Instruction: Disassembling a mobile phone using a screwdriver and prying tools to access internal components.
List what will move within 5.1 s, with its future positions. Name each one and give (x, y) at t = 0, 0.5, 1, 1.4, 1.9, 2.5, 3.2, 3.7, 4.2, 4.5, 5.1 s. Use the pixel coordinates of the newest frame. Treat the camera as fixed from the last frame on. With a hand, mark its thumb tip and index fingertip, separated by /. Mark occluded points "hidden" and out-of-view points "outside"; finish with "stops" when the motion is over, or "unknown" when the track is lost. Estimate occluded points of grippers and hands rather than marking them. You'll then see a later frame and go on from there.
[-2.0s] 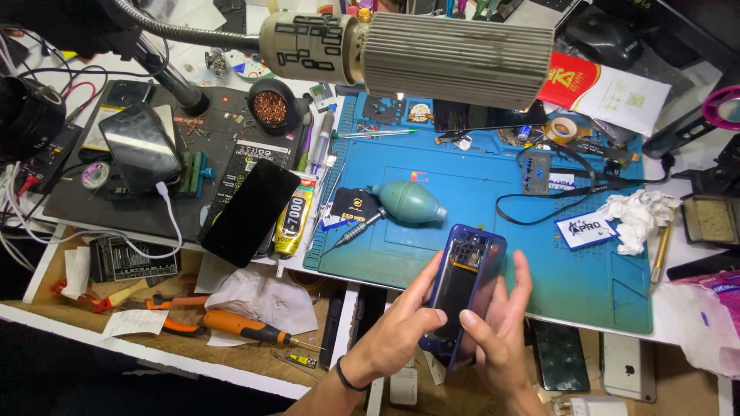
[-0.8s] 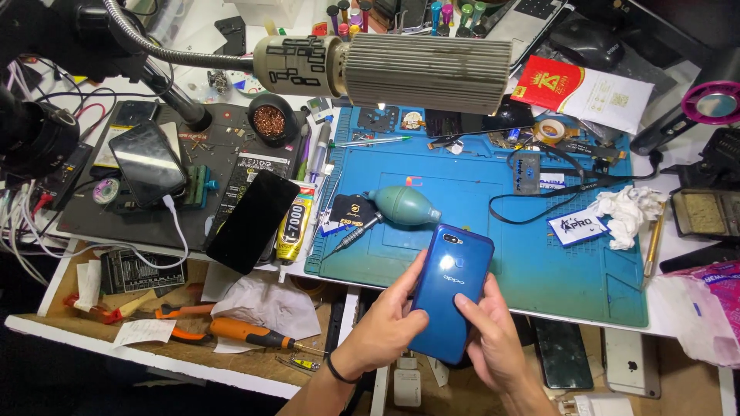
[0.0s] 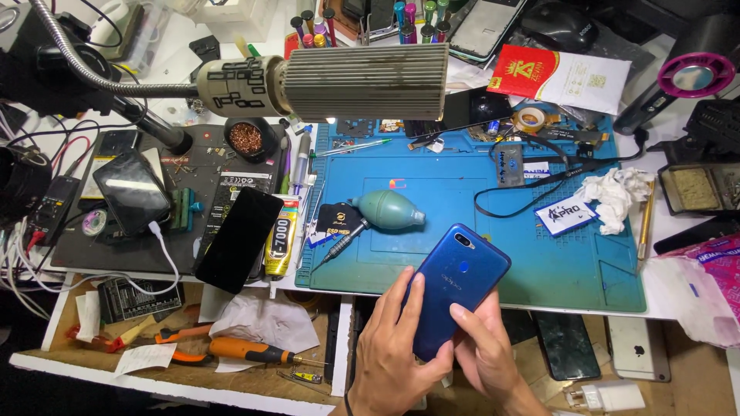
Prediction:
blue Oppo smartphone: (456, 291) (455, 291) (457, 290) (458, 291) (444, 298) (443, 295) (449, 297) (460, 304) (472, 319) (467, 325) (455, 288)
left hand: (445, 338)/(422, 276) (446, 340)/(431, 278) (448, 338)/(436, 279) (446, 341)/(437, 281) (412, 303)/(417, 280) (427, 314)/(425, 297) (436, 320)/(437, 302) (466, 353)/(458, 310) (499, 388)/(483, 318) (433, 321)/(430, 278) (436, 338)/(438, 288)
right hand: (454, 306)/(465, 254) (458, 300)/(466, 255) (458, 298)/(469, 254) (458, 300)/(471, 253) (453, 301)/(454, 261) (458, 292)/(469, 256) (459, 297)/(468, 297) (465, 320)/(451, 293) (489, 324)/(440, 308) (483, 332)/(432, 300) (483, 295)/(473, 291)

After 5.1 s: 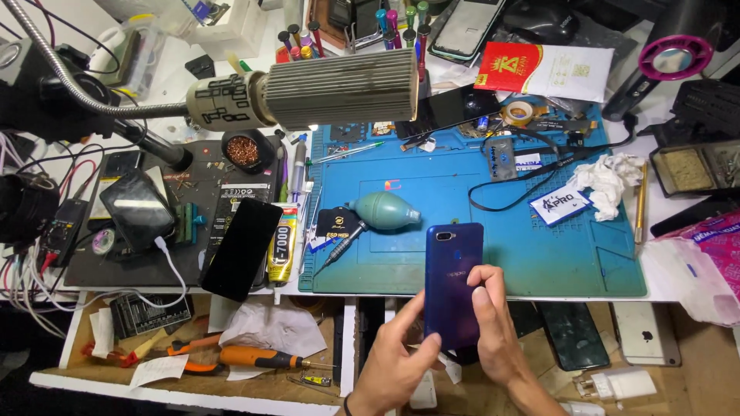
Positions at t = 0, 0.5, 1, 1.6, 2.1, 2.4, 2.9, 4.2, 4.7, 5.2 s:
blue Oppo smartphone: (453, 287) (465, 306) (495, 294) (507, 294) (499, 296) (492, 300) (477, 319) (439, 281) (456, 297) (465, 295)
left hand: (436, 337)/(436, 287) (431, 341)/(453, 301) (463, 351)/(457, 319) (482, 361)/(483, 351) (475, 343)/(481, 322) (474, 359)/(478, 324) (466, 400)/(471, 318) (417, 323)/(424, 282) (425, 335)/(443, 295) (437, 340)/(442, 287)
right hand: (480, 292)/(472, 288) (472, 302)/(425, 277) (495, 295)/(461, 271) (504, 295)/(464, 277) (488, 299)/(462, 280) (484, 304)/(457, 284) (472, 327)/(446, 291) (471, 299)/(492, 238) (493, 296)/(433, 275) (505, 289)/(438, 272)

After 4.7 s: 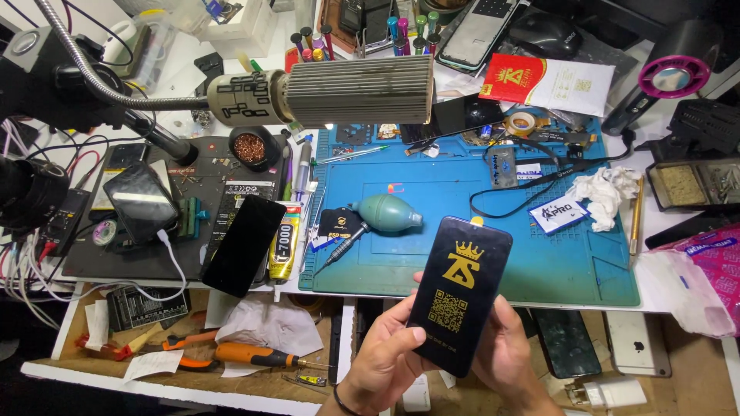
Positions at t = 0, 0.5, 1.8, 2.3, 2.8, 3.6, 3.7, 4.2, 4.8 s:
blue Oppo smartphone: (459, 296) (468, 295) (474, 298) (470, 301) (467, 304) (470, 306) (471, 305) (453, 280) (502, 304)
left hand: (427, 331)/(446, 294) (439, 337)/(445, 286) (448, 354)/(437, 277) (428, 329)/(429, 280) (435, 338)/(429, 283) (443, 337)/(430, 282) (444, 337)/(431, 282) (430, 316)/(407, 264) (491, 383)/(461, 312)
right hand: (496, 296)/(437, 274) (507, 290)/(442, 271) (517, 295)/(449, 270) (514, 297)/(447, 270) (508, 298)/(436, 274) (512, 302)/(438, 275) (518, 302)/(441, 275) (480, 298)/(478, 255) (493, 314)/(470, 256)

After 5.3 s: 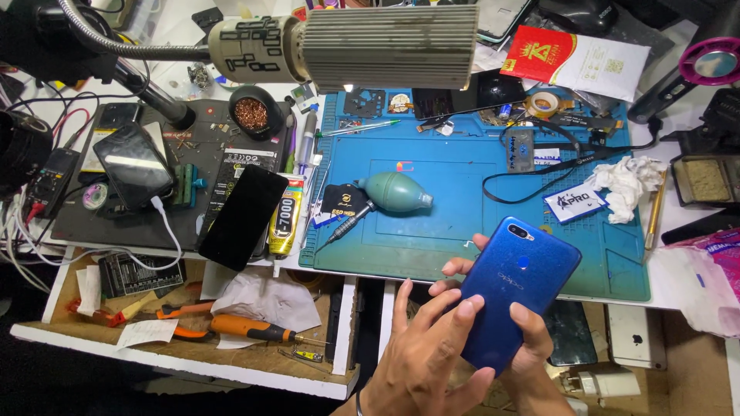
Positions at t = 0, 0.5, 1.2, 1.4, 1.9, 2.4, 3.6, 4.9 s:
blue Oppo smartphone: (515, 295) (504, 282) (512, 275) (527, 277) (516, 299) (502, 299) (472, 283) (423, 278)
crumpled white tissue: (267, 303) (267, 303) (261, 299) (248, 300) (257, 298) stops
left hand: (492, 367)/(473, 304) (396, 326)/(394, 298) (264, 303)/(267, 293) (256, 310)/(260, 307) (308, 336)/(312, 306) (492, 379)/(480, 303) (464, 355)/(457, 296) (398, 310)/(447, 287)
right hand: (514, 308)/(477, 241) (525, 288)/(498, 228) (527, 286)/(498, 225) (537, 291)/(503, 226) (527, 307)/(486, 241) (487, 305)/(481, 240) (445, 312)/(468, 258) (444, 307)/(440, 287)

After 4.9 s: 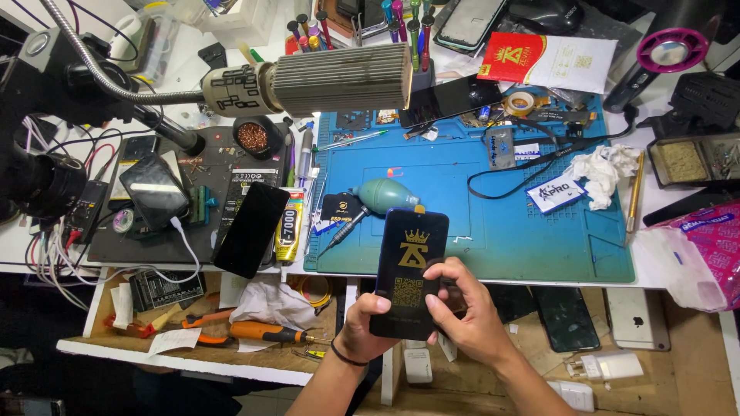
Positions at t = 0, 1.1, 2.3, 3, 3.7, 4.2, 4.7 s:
blue Oppo smartphone: (409, 274) (414, 275) (459, 257) (463, 250) (460, 251) (454, 250) (454, 250)
left hand: (388, 304)/(434, 281) (399, 311)/(438, 276) (424, 286)/(435, 248) (427, 280)/(450, 235) (421, 284)/(445, 238) (409, 293)/(433, 243) (258, 271)/(219, 217)
right hand: (430, 299)/(425, 281) (451, 289)/(432, 283) (566, 259)/(581, 247) (545, 263)/(565, 248) (542, 263)/(559, 248) (539, 263)/(555, 245) (499, 268)/(510, 250)

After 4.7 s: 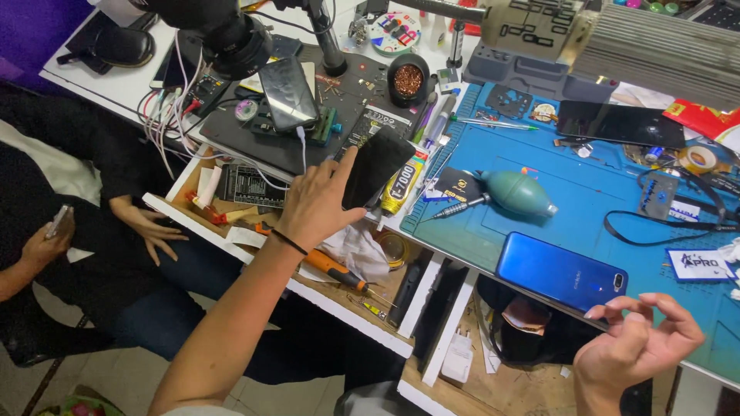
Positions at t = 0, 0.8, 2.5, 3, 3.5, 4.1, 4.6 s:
crumpled white tissue: (353, 250) (354, 246) (491, 332) (501, 356) (541, 348) (546, 355) (480, 283)
black phone screen panel: (375, 171) (356, 146) stops
left hand: (363, 213)/(354, 148) (356, 261)/(363, 233) outside/(587, 354) (532, 387)/(568, 303) outside/(545, 342) (548, 394)/(559, 325) (464, 305)/(463, 254)
right hand: (632, 316)/(658, 305) (607, 314)/(631, 299) unknown

